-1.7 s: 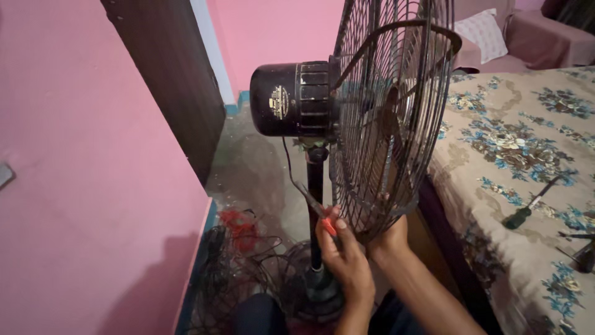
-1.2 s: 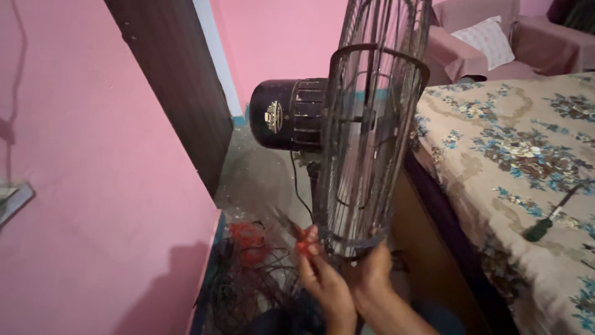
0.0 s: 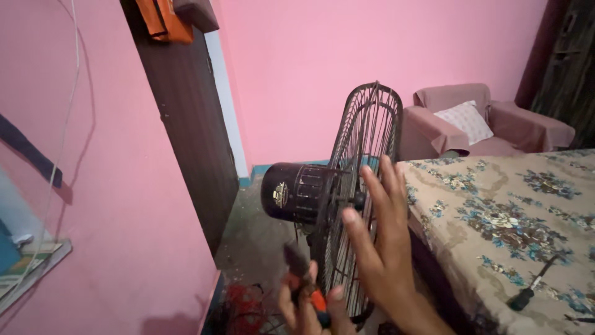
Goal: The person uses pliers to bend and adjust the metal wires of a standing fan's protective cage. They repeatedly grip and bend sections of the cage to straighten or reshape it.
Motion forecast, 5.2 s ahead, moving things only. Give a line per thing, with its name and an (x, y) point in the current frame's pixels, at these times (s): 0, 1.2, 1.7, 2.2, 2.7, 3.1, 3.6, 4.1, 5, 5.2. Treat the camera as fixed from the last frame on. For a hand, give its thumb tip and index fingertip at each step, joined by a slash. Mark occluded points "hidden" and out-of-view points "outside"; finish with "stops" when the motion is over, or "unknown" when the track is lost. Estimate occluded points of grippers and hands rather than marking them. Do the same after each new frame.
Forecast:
pliers with orange and blue handles: (306, 287) (307, 202) (214, 169) (193, 165) (191, 155) (246, 125) (241, 117) (226, 96) (291, 63) (292, 67)
black standing fan with wire cage: (344, 195) (339, 182) (330, 176) (324, 179) (321, 186) (322, 185) (304, 190) (299, 204) stops
left hand: (334, 284)/(315, 272) (321, 210)/(305, 200) (233, 177)/(224, 170) (213, 165)/(205, 167) (207, 147)/(207, 158) (252, 119)/(257, 127) (251, 114)/(254, 125) (241, 100)/(247, 109) (284, 65)/(317, 61) (294, 76)/(321, 74)
right hand: (351, 215)/(367, 171) (376, 72)/(360, 89) (367, 88)/(360, 88) (418, 107)/(401, 118) (396, 174)/(402, 150) (353, 225)/(347, 204) (263, 249)/(300, 200) (274, 215)/(300, 163) (290, 119)/(300, 83) (299, 105)/(307, 99)

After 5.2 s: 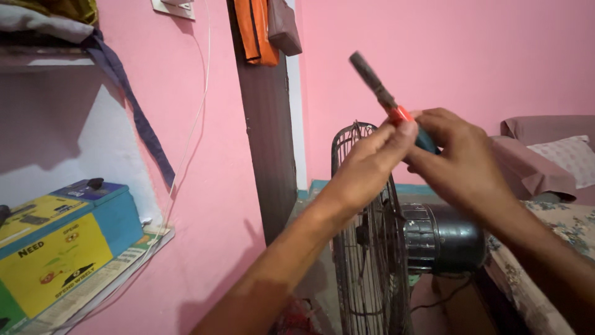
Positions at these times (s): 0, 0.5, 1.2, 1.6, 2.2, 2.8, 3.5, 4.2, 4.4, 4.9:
pliers with orange and blue handles: (396, 111) (414, 149) (432, 153) (418, 147) stops
black standing fan with wire cage: (389, 238) (389, 238) (388, 233) (391, 228) stops
left hand: (406, 123)/(422, 118) (417, 183)/(421, 157) (384, 174)/(351, 138) (380, 177)/(352, 139) stops
right hand: (397, 144)/(401, 137) (418, 181)/(410, 168) (471, 169)/(481, 141) (461, 172)/(468, 136) (438, 166)/(464, 144) (432, 163)/(462, 153) (433, 168)/(460, 155) (433, 161)/(460, 144) (436, 173)/(459, 152) (435, 182)/(459, 167)

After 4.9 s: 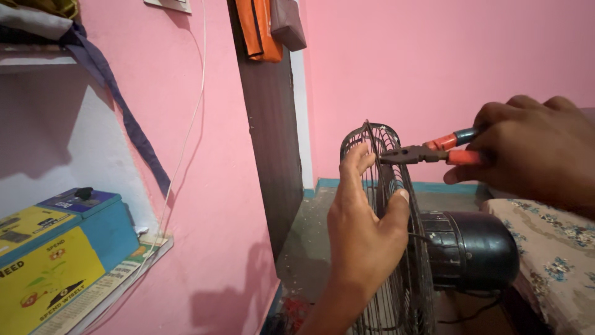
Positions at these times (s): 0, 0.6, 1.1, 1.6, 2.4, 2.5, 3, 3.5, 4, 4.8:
right hand: (457, 191)/(485, 173) (457, 177)/(474, 157) (458, 165)/(473, 159) (460, 170)/(467, 166) (458, 160)/(477, 143) (469, 151)/(484, 131) (460, 160)/(473, 154) (454, 166)/(473, 160) (465, 164)/(479, 148) (461, 156)/(477, 130)

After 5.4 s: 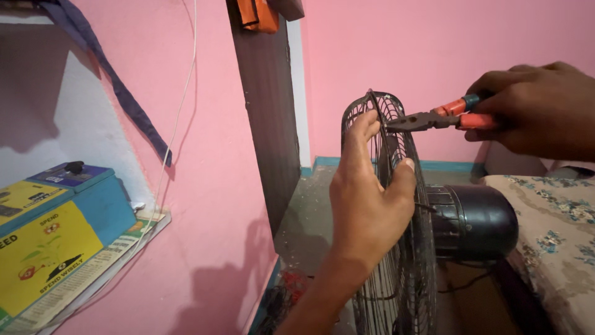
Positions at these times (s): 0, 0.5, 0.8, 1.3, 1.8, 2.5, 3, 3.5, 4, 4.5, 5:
right hand: (467, 139)/(477, 118) (485, 131)/(489, 117) (484, 125)/(484, 111) (479, 121)/(499, 91) (483, 124)/(482, 116) (476, 125)/(497, 95) (481, 129)/(486, 120) (478, 125)/(481, 126) (467, 138)/(486, 131) (482, 130)/(483, 111) (480, 136)/(492, 131)

